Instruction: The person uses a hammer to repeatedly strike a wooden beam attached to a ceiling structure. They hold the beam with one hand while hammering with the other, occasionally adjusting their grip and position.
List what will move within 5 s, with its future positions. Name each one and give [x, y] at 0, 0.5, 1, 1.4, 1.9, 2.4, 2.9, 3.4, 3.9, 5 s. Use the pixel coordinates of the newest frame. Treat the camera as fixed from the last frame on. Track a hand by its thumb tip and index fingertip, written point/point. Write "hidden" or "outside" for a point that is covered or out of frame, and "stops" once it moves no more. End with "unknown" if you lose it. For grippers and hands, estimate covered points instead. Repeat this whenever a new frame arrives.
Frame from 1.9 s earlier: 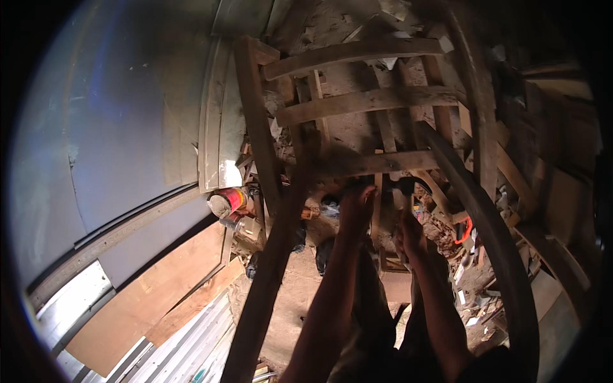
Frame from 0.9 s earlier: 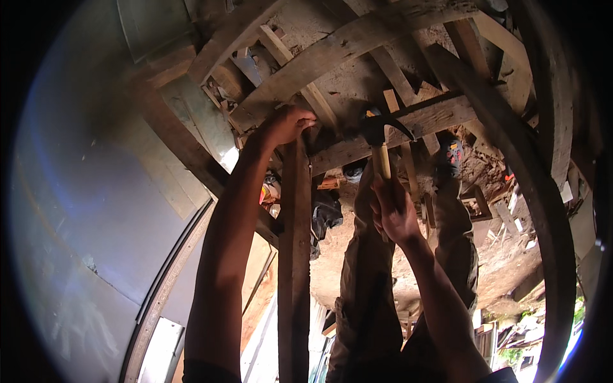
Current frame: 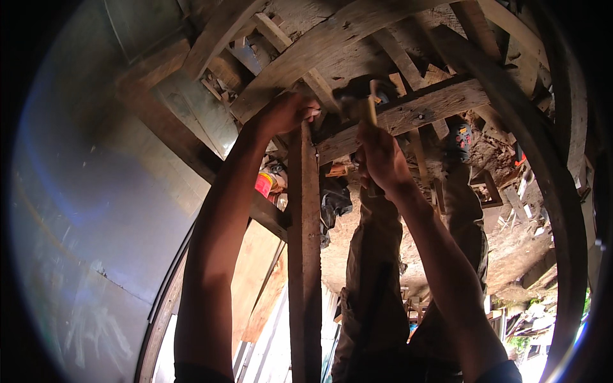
claw hammer with wooden handle: [368, 112] [344, 114] [351, 114] [365, 109] [363, 111] [355, 113] [367, 102] [385, 113] [376, 125] [378, 120]
left hand: [315, 112]/[313, 114] [311, 113]/[310, 116] [310, 115]/[308, 114] [313, 116]/[313, 113] [313, 117]/[311, 114] [308, 117]/[307, 114] [282, 112]/[294, 101] [329, 266]/[278, 233] [340, 255]/[291, 230] [334, 273]/[285, 238]
right hand: [365, 124]/[361, 143] [338, 131]/[339, 146] [350, 130]/[350, 149] [362, 122]/[354, 143] [354, 128]/[348, 141] [343, 135]/[340, 148] [358, 117]/[356, 131] [382, 126]/[380, 139] [385, 129]/[383, 146] [370, 129]/[364, 142]

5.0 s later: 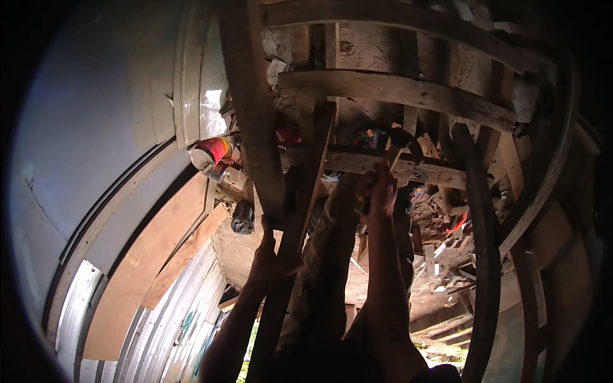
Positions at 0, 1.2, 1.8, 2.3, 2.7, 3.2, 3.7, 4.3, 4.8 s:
claw hammer with wooden handle: [392, 157] [377, 157] [371, 152] [379, 151] [372, 148] [376, 155] [368, 153] [374, 157] [373, 151]
left hand: [300, 261]/[261, 214] [341, 128]/[341, 117] [334, 125]/[327, 120] [332, 122]/[328, 120] [326, 126]/[326, 118] [314, 173]/[301, 140] [314, 165]/[291, 131] [312, 165]/[295, 134] [313, 164]/[299, 132]
right hand: [383, 160]/[370, 166] [367, 162]/[354, 171] [367, 158]/[353, 165] [368, 154]/[357, 161] [364, 154]/[353, 168] [366, 158]/[347, 166] [362, 160]/[347, 168] [369, 160]/[353, 166] [364, 159]/[351, 167]

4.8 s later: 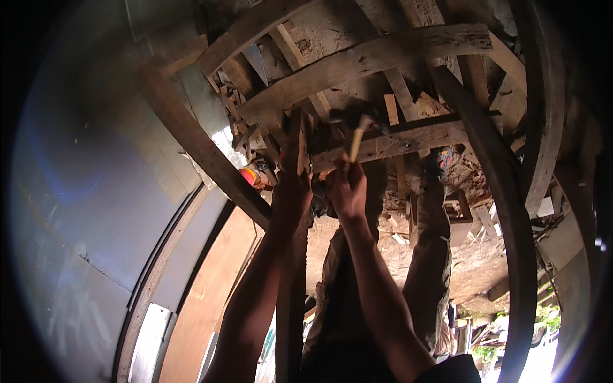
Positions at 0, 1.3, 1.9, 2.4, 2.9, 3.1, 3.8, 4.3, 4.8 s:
claw hammer with wooden handle: [354, 144] [345, 149] [337, 148] [388, 156] [334, 152] [391, 165] [361, 155] [371, 145] [341, 150]
left hand: [311, 174]/[285, 150] [311, 169]/[288, 147] [309, 170]/[292, 146] [310, 172]/[283, 149] [309, 171]/[282, 149] [309, 171]/[282, 151] [308, 170]/[286, 145] [293, 162]/[276, 141] [176, 135]/[191, 136]
right hand: [346, 155]/[340, 167] [339, 168]/[335, 174] [336, 164]/[331, 175] [362, 156]/[350, 163] [332, 162]/[327, 170] [361, 163]/[351, 173] [350, 160]/[340, 169] [362, 156]/[350, 166] [351, 158]/[326, 171]

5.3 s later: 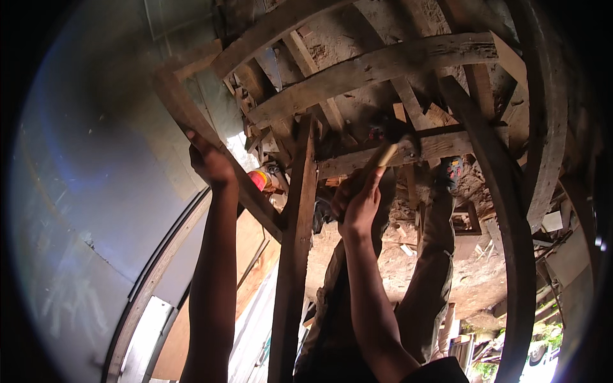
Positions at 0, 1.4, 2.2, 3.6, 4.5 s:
claw hammer with wooden handle: [385, 156] [353, 160] [357, 158] [315, 130] [301, 146]
left hand: [189, 133]/[209, 138] [188, 135]/[204, 133] [188, 134]/[207, 137] [201, 124]/[215, 135] [210, 124]/[217, 137]
right hand: [380, 172]/[350, 186] [351, 171]/[333, 192] [353, 172]/[332, 189] [326, 156]/[321, 136] [306, 153]/[327, 153]

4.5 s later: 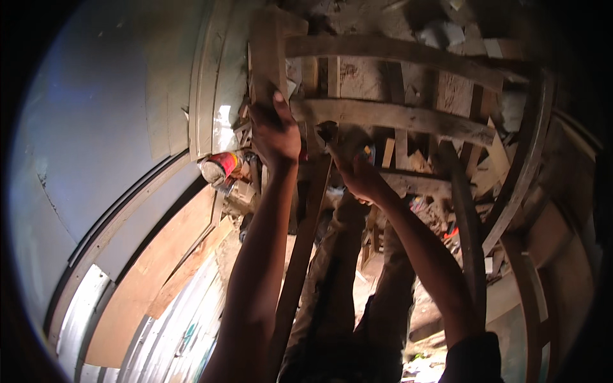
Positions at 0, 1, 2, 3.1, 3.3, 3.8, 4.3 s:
claw hammer with wooden handle: [333, 148] [382, 171] [351, 184] [392, 174] [367, 184] [351, 185] [370, 177]
left hand: [284, 93]/[269, 107] [334, 179]/[320, 151] [329, 174]/[320, 153] [327, 176]/[313, 167] [330, 179]/[319, 166] [327, 177]/[316, 173] [327, 178]/[312, 171]
right hand: [340, 157]/[352, 162] [378, 180]/[363, 185] [357, 189]/[349, 193] [381, 190]/[369, 194] [387, 190]/[371, 190] [353, 193]/[339, 205] [368, 189]/[359, 201]

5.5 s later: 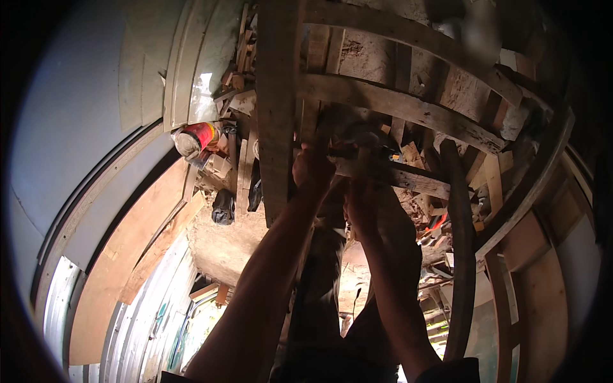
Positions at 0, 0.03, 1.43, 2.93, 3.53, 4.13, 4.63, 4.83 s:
claw hammer with wooden handle: [362, 161] [363, 162] [367, 166] [382, 165] [403, 168] [358, 164] [359, 162] [378, 166]
left hand: [326, 160]/[312, 152] [326, 160]/[312, 152] [318, 221]/[321, 185] [317, 164]/[305, 148] [317, 160]/[298, 149] [314, 160]/[297, 148] [309, 169]/[304, 155] [309, 164]/[298, 149]
right hand: [353, 180]/[348, 186] [355, 179]/[350, 186] [384, 170]/[392, 158] [372, 166]/[360, 173] [395, 175]/[380, 178] [354, 166]/[340, 175] [357, 173]/[344, 189] [368, 173]/[351, 184]

